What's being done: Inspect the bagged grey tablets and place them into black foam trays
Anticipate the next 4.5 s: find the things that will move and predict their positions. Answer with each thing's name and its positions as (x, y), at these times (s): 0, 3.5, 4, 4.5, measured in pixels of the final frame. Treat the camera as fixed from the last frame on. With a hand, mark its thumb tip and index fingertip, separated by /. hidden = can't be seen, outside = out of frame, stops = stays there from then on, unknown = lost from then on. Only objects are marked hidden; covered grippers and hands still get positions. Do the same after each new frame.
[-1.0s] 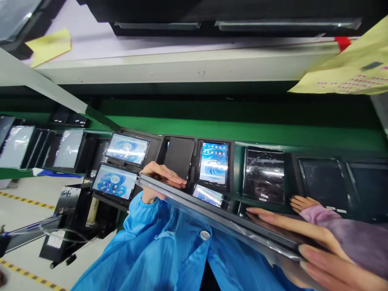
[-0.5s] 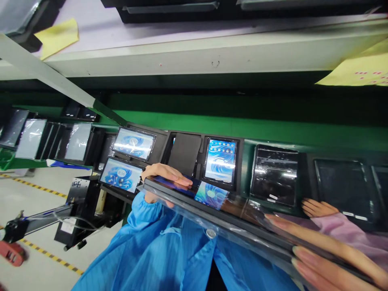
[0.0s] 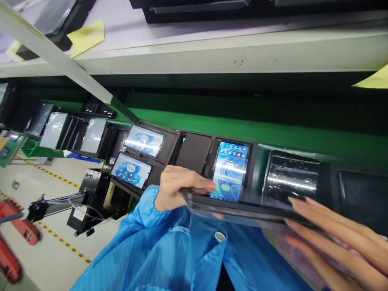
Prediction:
bagged tablet with fox lock screen: (255, 207) hidden (251, 185) (233, 169)
bagged tablet with orange fruit lock screen: (255, 219) hidden (311, 166) (313, 158)

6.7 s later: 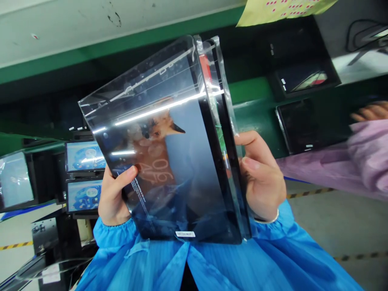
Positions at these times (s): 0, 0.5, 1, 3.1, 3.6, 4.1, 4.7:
bagged tablet with fox lock screen: (164, 154) (200, 161) (153, 147) (154, 157) (154, 157) hidden hidden
bagged tablet with orange fruit lock screen: (221, 137) (245, 148) (260, 155) (248, 131) stops
black foam tray: (85, 176) (85, 176) (85, 176) (101, 184) (103, 184) (149, 157) (166, 148)
bagged tablet with blue swirl screen: (84, 196) (84, 196) (84, 196) (89, 205) (89, 205) (120, 160) (142, 145)
bagged tablet with blue swirl screen: (85, 156) (85, 156) (85, 156) (89, 165) (90, 164) (156, 134) (176, 134)
left hand: (135, 165)/(123, 145) (183, 154)/(178, 145) (146, 140)/(142, 139) (101, 216)/(107, 216) (99, 217)/(111, 211) (112, 176)/(114, 173) (143, 123)/(137, 114)

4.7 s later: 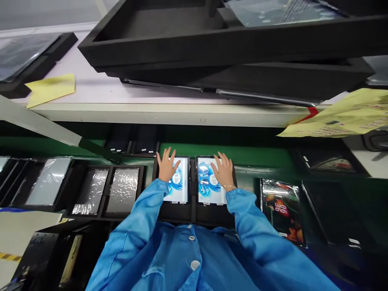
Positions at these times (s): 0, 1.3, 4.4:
black foam tray: (132, 141) (141, 147) (168, 196)
bagged grey tablet with dark screen: (119, 139) (122, 143) (193, 241)
bagged grey tablet with purple lock screen: (145, 140) (151, 145) (244, 237)
left hand: (178, 161)/(174, 153) (128, 150)/(128, 152) (202, 228)/(182, 190)
right hand: (214, 164)/(215, 158) (160, 140)/(160, 143) (245, 226)/(251, 212)

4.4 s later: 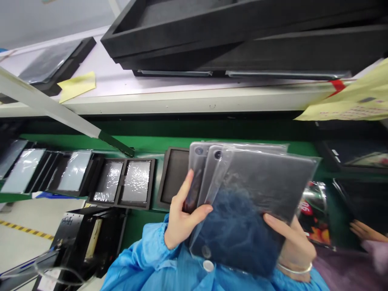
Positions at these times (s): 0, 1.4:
bagged grey tablet with dark screen: (201, 182) (237, 221)
bagged grey tablet with purple lock screen: (255, 210) (236, 238)
left hand: (212, 207)/(193, 171) (201, 206)/(203, 199)
right hand: (258, 209)/(265, 197) (273, 224)/(258, 216)

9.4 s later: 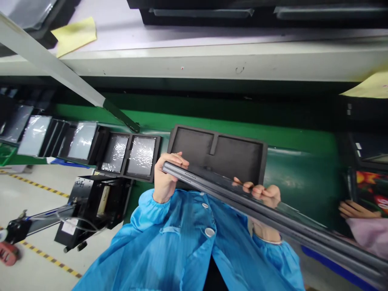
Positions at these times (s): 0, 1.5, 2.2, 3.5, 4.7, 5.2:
black foam tray: (215, 158) (215, 158) (215, 158) (215, 158) (300, 183) (292, 182)
bagged grey tablet with dark screen: (255, 198) (269, 175) (232, 167) (206, 150) (285, 176) (282, 163)
bagged grey tablet with purple lock screen: (252, 211) (289, 169) (310, 171) (238, 164) (322, 186) (310, 187)
left hand: (179, 173)/(179, 164) (201, 156)/(195, 147) (197, 160)/(185, 136) (185, 148)/(178, 135) (246, 182)/(256, 167) (206, 159)/(199, 143)
right hand: (258, 194)/(252, 195) (353, 239)/(356, 200) (279, 217)/(303, 177) (256, 171)/(256, 162) (275, 166)/(276, 162) (207, 159)/(226, 147)

